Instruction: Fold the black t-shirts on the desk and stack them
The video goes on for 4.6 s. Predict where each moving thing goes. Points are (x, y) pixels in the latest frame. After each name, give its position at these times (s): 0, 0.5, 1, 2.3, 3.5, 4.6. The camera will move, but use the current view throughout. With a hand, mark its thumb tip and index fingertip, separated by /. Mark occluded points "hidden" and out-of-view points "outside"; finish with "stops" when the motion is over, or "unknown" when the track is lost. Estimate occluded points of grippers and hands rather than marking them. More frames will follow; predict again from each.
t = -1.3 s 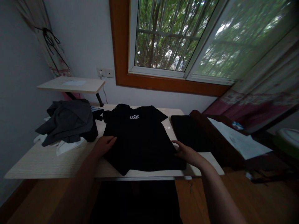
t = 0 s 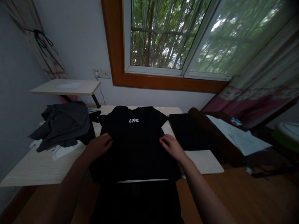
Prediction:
black t-shirt with white LIFE print: (135, 144) (134, 152) (133, 153) (134, 169) stops
left hand: (112, 142)/(111, 144) (111, 145)/(108, 149) (109, 144)/(110, 143) (115, 127)/(119, 123) (118, 129)/(115, 133) (112, 126)/(111, 125)
right hand: (161, 141)/(159, 142) (154, 146)/(158, 153) (160, 139)/(158, 135) (154, 128)/(152, 126) (149, 129)/(150, 132) (146, 134)/(147, 131)

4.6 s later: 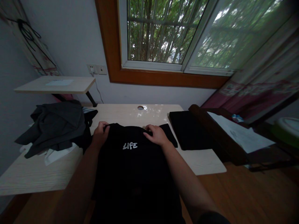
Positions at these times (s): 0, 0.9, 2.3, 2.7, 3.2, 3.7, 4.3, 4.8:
black t-shirt with white LIFE print: (133, 172) (132, 172) (133, 170) (133, 167) (133, 166) (132, 163) stops
left hand: (109, 127)/(108, 125) (106, 127)/(110, 124) (125, 127)/(126, 122) (121, 122)/(121, 118) (116, 119)/(116, 119) (112, 114)/(112, 115) (117, 122)/(118, 119) (126, 130)/(126, 123)
right hand: (145, 134)/(146, 131) (153, 126)/(150, 121) (139, 126)/(137, 123) (139, 122)/(138, 118) (140, 121)/(138, 118) (140, 121)/(137, 116) (162, 127)/(165, 125) (173, 122)/(175, 122)

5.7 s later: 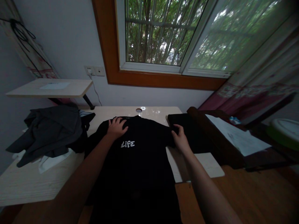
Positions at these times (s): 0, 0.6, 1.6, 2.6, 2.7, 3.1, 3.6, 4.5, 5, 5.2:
left hand: (127, 127)/(127, 121) (141, 131)/(141, 124) (144, 133)/(143, 125) (137, 137)/(140, 136) (137, 136)/(140, 135) (137, 135)/(140, 133) (129, 131)/(130, 125) (115, 131)/(117, 127) (121, 125)/(119, 119) (120, 126)/(119, 119)
right hand: (172, 131)/(174, 126) (173, 132)/(171, 123) (162, 150)/(160, 140) (160, 150)/(156, 148) (160, 150)/(157, 150) (152, 135)/(147, 130) (145, 128)/(147, 122) (153, 128)/(153, 122) (152, 129)/(153, 125) (153, 130)/(152, 125)

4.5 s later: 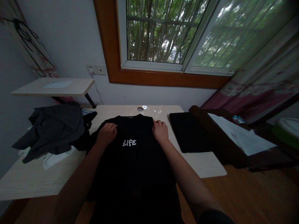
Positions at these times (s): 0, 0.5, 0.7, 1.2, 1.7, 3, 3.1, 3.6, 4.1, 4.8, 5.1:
black t-shirt with white LIFE print: (131, 166) (132, 164) (132, 164) (133, 164) (137, 160) stops
left hand: (116, 129)/(118, 126) (122, 124)/(121, 118) (122, 124)/(121, 118) (124, 133)/(125, 127) (126, 129)/(127, 123) (103, 137)/(106, 136) (117, 150)/(123, 150) (109, 135)/(106, 130) (97, 124)/(96, 126) (95, 127)/(88, 121) (88, 130)/(81, 120)
right hand: (154, 126)/(154, 121) (153, 128)/(154, 124) (154, 129)/(153, 124) (158, 128)/(154, 122) (161, 123)/(159, 121) (150, 128)/(147, 125) stops

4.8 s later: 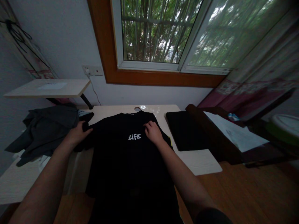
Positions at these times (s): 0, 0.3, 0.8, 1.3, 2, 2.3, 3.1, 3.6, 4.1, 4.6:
left hand: (92, 128)/(84, 122) (85, 131)/(78, 121) (105, 128)/(106, 116) (96, 149)/(104, 136) (96, 148)/(101, 144) (96, 148)/(101, 145) (107, 129)/(107, 130) (113, 123)/(112, 123) (105, 121)/(106, 122) (119, 127)/(120, 124)
right hand: (147, 129)/(144, 126) (146, 129)/(144, 126) (146, 130)/(143, 126) (146, 130)/(143, 126) (124, 137)/(123, 129) (128, 136)/(126, 130) (133, 137)/(130, 137) stops

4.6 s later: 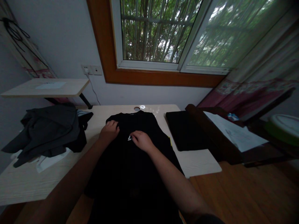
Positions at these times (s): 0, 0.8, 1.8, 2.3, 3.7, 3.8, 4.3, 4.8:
left hand: (118, 127)/(119, 124) (121, 126)/(121, 120) (118, 120)/(115, 115) (117, 118)/(115, 112) (126, 118)/(125, 113) (126, 118)/(125, 112) (123, 118)/(122, 111) (122, 119)/(121, 113)
right hand: (133, 137)/(130, 137) (133, 137)/(130, 137) (138, 118)/(137, 114) (139, 116)/(139, 112) (139, 117)/(138, 112) (139, 117)/(139, 112) (141, 115)/(141, 110) (141, 118)/(140, 113)

